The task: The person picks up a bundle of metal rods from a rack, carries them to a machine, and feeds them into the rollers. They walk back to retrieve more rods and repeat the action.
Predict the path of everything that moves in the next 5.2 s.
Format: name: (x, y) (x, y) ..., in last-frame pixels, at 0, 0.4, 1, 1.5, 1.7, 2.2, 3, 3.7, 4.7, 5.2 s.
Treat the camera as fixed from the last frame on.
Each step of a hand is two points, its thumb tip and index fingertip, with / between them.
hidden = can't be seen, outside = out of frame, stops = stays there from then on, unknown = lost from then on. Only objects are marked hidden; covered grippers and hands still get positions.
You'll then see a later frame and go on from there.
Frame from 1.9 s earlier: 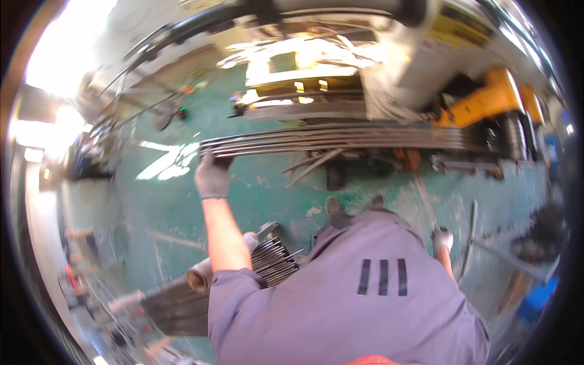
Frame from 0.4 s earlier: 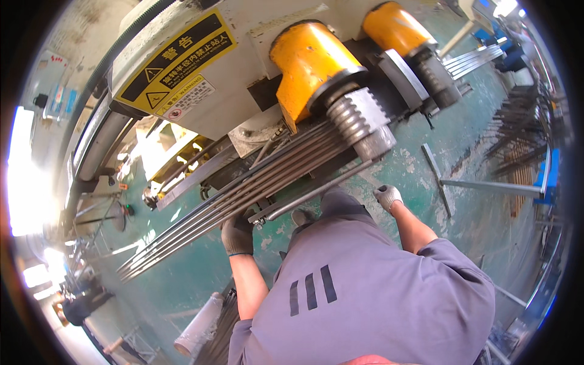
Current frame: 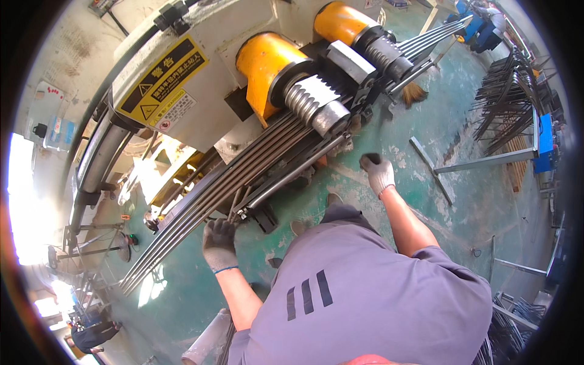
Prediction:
bundle of metal rods: (287, 135) (333, 98) (348, 94) (341, 97) (342, 97) (344, 97) (344, 96) (339, 102) (344, 101) (415, 122)
left hand: (207, 228)/(214, 220) (175, 239)/(179, 220) (54, 170)/(68, 147) outside outside outside outside outside outside outside
right hand: (364, 159)/(364, 158) (366, 98)/(362, 93) (368, 77)/(356, 76) (351, 74)/(350, 61) (353, 68)/(350, 62) (355, 65)/(354, 60) (356, 64)/(352, 60) (347, 86)/(341, 81) (343, 82)/(342, 78) (383, 108)/(380, 104)

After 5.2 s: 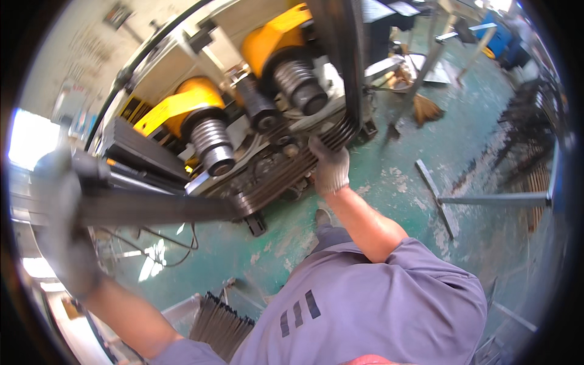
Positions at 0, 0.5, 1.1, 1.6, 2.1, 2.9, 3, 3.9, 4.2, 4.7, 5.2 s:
bundle of metal rods: (297, 168) (497, 240) (548, 189) (551, 158) hidden hidden hidden hidden hidden hidden hidden
bundle of metal rods: hidden hidden hidden hidden hidden hidden hidden (212, 345) (213, 348) (206, 356) (228, 348)
left hand: (73, 180)/(75, 150) (307, 249)/(305, 228) (456, 222)/(453, 214) (458, 219)/(454, 212) (411, 259)/(407, 252) outside outside outside outside outside (225, 346)/(227, 339)
right hand: (316, 139)/(317, 134) (500, 210)/(498, 211) (549, 187)/(550, 190) (556, 169)/(556, 166) (542, 107)/(545, 104) (292, 270)/(286, 261) (269, 283)/(260, 274) (233, 317)/(230, 311) (233, 324)/(231, 315) (225, 335)/(228, 326) (300, 302)/(302, 292)

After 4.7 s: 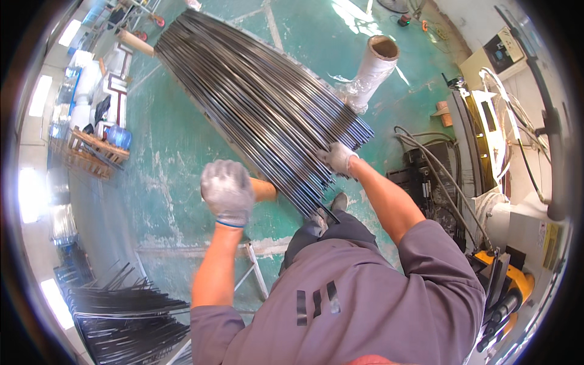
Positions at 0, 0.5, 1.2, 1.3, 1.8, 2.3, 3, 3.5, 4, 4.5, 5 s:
bundle of metal rods: (265, 96) (302, 163) (403, 254) (431, 268) (467, 298) (491, 286) (489, 273) (483, 266) (486, 267) (496, 263) (488, 237)
left hand: (244, 172)/(241, 169) (297, 148)/(308, 154) (413, 197)/(417, 193) (450, 226)/(454, 222) (503, 204)/(506, 196) (501, 174)/(501, 180) (505, 167)/(506, 174) (505, 169)/(507, 177) (505, 206)/(504, 212) (509, 207)/(509, 213) (456, 49)/(463, 60)
right hand: (317, 154)/(329, 160) (385, 303)/(394, 307) (420, 329)/(420, 332) (426, 324)/(432, 312) (449, 339)/(449, 335) (484, 310)/(485, 308) (476, 301)/(476, 295) (462, 319)/(461, 311) (457, 312)/(453, 306) (447, 303)/(443, 300) (413, 287)/(411, 286)

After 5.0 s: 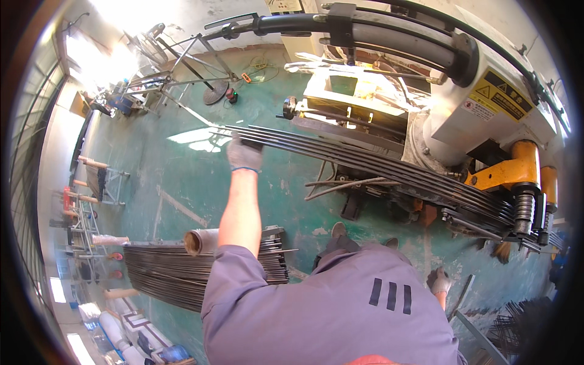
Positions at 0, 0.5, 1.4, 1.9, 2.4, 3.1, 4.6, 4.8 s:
bundle of metal rods: (438, 187) (434, 186) (463, 196) (490, 206) (490, 206) (490, 206) (533, 224) (531, 221)
left hand: (232, 130)/(245, 127) (217, 126)/(224, 123) (245, 131)/(257, 128) (254, 154)/(269, 152) (406, 203)/(404, 193) (392, 188)/(399, 192) unknown
right hand: (440, 267)/(437, 268) (444, 280)/(443, 278) (429, 267)/(426, 271) (434, 269)/(430, 271) (456, 253)/(454, 256) (456, 275)/(451, 277) (532, 211)/(532, 206) (531, 209)/(530, 206)

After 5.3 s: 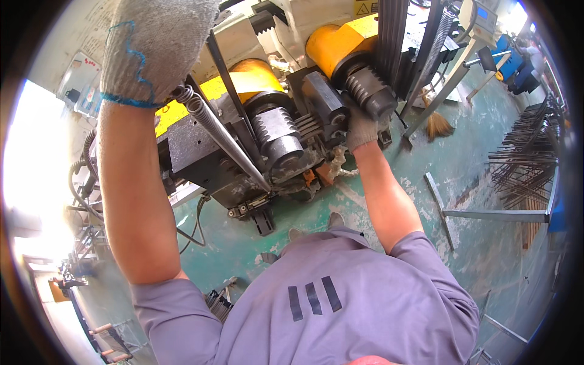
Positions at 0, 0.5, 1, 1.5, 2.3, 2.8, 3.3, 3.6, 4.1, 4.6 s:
bundle of metal rods: (307, 126) (307, 127) (308, 127) (310, 132) (313, 132) (315, 134) (436, 215) (508, 253) (546, 203) hidden
left hand: outside outside outside outside/(199, 8) (182, 20)/(167, 9) (185, 30)/(168, 19) (313, 285)/(287, 231) (399, 245)/(398, 221) (480, 236)/(478, 230) (440, 253)/(435, 245)
right hand: (344, 96)/(349, 90) (344, 96)/(348, 89) (344, 96)/(348, 90) (340, 110)/(339, 102) (335, 109)/(337, 103) (334, 109)/(334, 105) (424, 185)/(423, 183) (512, 230)/(510, 230) (549, 204)/(547, 207) (524, 189)/(527, 187)

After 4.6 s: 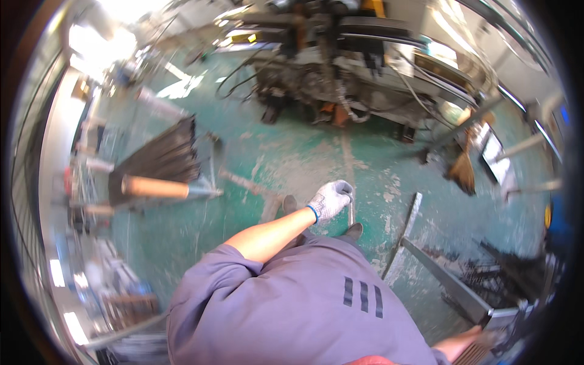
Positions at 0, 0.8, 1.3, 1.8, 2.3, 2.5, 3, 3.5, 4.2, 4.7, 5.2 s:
bundle of metal rods: hidden hidden hidden hidden (151, 162) (145, 160) (158, 154) (164, 153) (192, 111) (235, 54) (264, 33)
left hand: (346, 198)/(350, 190) (133, 177)/(130, 179) (132, 175)/(127, 176) (135, 182)/(128, 182) (136, 181)/(132, 182) (135, 180)/(130, 179) (141, 174)/(133, 172) (167, 155)/(172, 153) (151, 110)/(152, 109) (181, 47)/(186, 43) (196, 37)/(199, 36)
right hand: (485, 280)/(490, 284) (287, 144)/(293, 138) (194, 151)/(194, 137) (190, 157)/(191, 147) (182, 153)/(185, 153) (173, 151)/(177, 153) (203, 139)/(213, 134) (246, 116)/(246, 113) (362, 93)/(365, 89) (329, 66)/(332, 65) (327, 30)/(330, 34)

